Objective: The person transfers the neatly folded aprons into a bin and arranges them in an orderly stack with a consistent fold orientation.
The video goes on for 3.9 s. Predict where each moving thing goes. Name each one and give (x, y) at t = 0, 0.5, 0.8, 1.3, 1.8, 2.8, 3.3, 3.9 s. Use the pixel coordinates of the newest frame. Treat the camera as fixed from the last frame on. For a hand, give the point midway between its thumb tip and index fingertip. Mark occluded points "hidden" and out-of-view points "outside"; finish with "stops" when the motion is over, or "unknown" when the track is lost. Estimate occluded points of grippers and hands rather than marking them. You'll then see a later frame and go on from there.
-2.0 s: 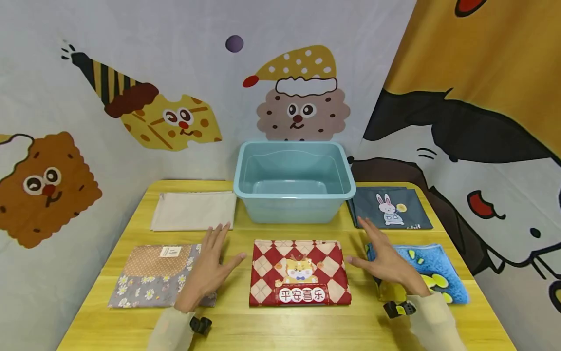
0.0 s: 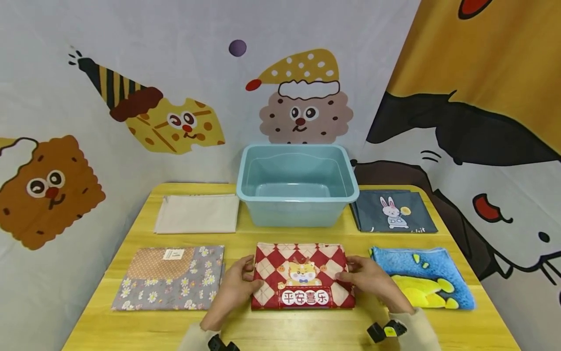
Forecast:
red and cream checkered apron: (302, 275) (302, 275) (301, 276) (301, 276) (301, 274) (303, 258) (302, 245) (302, 220)
left hand: (259, 271) (258, 270) (259, 271) (259, 270) (257, 265) (253, 249) (250, 236) (250, 210)
right hand: (341, 269) (342, 272) (341, 273) (341, 268) (343, 262) (350, 245) (351, 234) (352, 211)

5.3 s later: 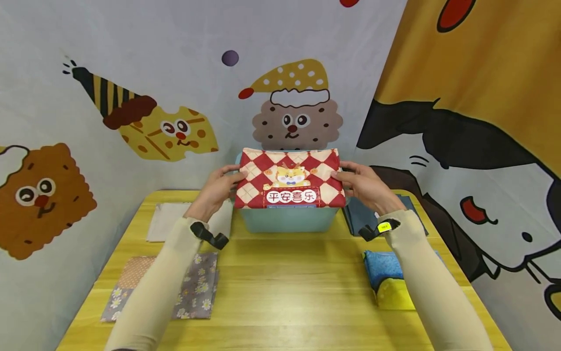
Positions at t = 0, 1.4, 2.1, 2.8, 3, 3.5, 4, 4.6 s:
red and cream checkered apron: (290, 178) (287, 196) stops
left hand: (245, 169) (234, 154) (243, 174) unknown
right hand: (336, 167) (335, 165) (331, 175) (343, 194) (348, 199) (372, 211) (394, 226) (413, 238)

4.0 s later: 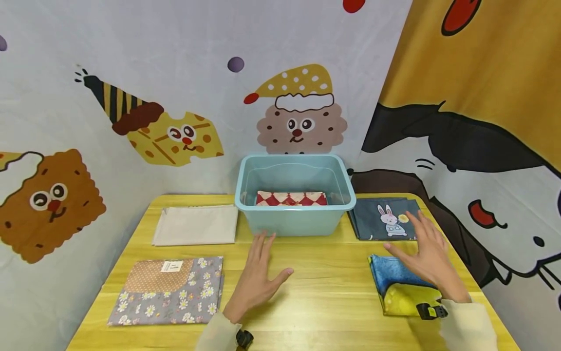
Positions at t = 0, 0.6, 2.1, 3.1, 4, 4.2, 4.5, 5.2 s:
blue and yellow apron: (414, 285) (414, 285) (408, 286) (392, 282) (370, 279) (365, 278) (355, 276) (334, 272)
left hand: (284, 252) (329, 269) (394, 307) (373, 301) (351, 300) (345, 299) (334, 297) (310, 292)
right hand: (401, 229) (420, 242) (422, 270) (400, 266) (378, 265) (372, 264) (363, 262) (342, 258)

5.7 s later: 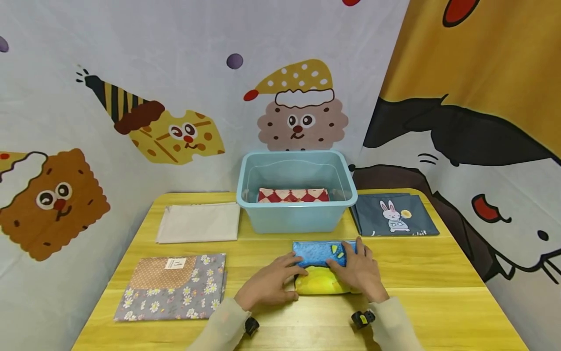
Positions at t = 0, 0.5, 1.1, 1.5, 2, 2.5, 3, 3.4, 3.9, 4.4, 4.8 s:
blue and yellow apron: (331, 267) (334, 267) (334, 267) (334, 267) (335, 264) (334, 263) (332, 264) (329, 264) (325, 259) (323, 255) (323, 249)
left hand: (305, 287) (300, 259) (290, 250) (295, 254) (298, 259) (298, 259) (298, 260) (293, 259) (289, 255) (286, 251) (283, 243)
right hand: (338, 253) (351, 244) (368, 247) (365, 254) (366, 258) (366, 266) (362, 264) (359, 267) (355, 253) (357, 246) (359, 238)

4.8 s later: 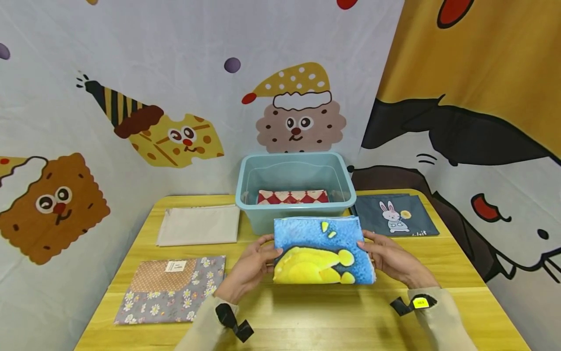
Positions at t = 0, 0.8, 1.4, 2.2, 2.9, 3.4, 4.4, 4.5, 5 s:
blue and yellow apron: (322, 251) (310, 225) (304, 201) (297, 177) (294, 172) (288, 198) stops
left hand: (282, 244) (267, 216) (263, 193) (261, 169) (262, 164) (250, 155) (274, 182) (279, 186) (307, 205)
right hand: (358, 239) (348, 213) (346, 187) (334, 163) (330, 160) (333, 158) (344, 174) (347, 175) (364, 179)

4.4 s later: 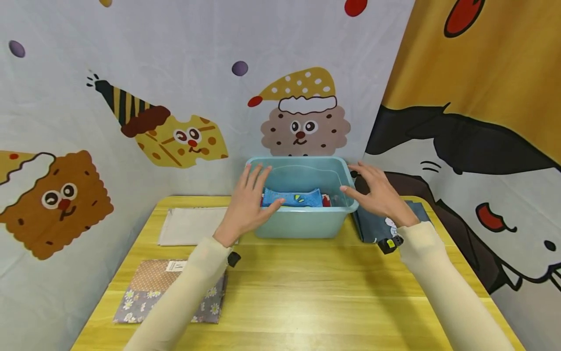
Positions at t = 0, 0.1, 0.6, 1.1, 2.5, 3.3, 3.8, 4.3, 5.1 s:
dark gray-blue rabbit apron: (386, 224) (386, 224) (386, 224) (386, 224) (394, 223) (392, 224) (390, 228) (388, 235) (386, 253)
left hand: (278, 184) (283, 188) (311, 208) (339, 228) (377, 255) (378, 256) (376, 264) (376, 274) (373, 297)
right hand: (348, 178) (352, 179) (368, 184) (382, 188) (398, 219) (396, 224) (393, 230) (392, 236) (391, 254)

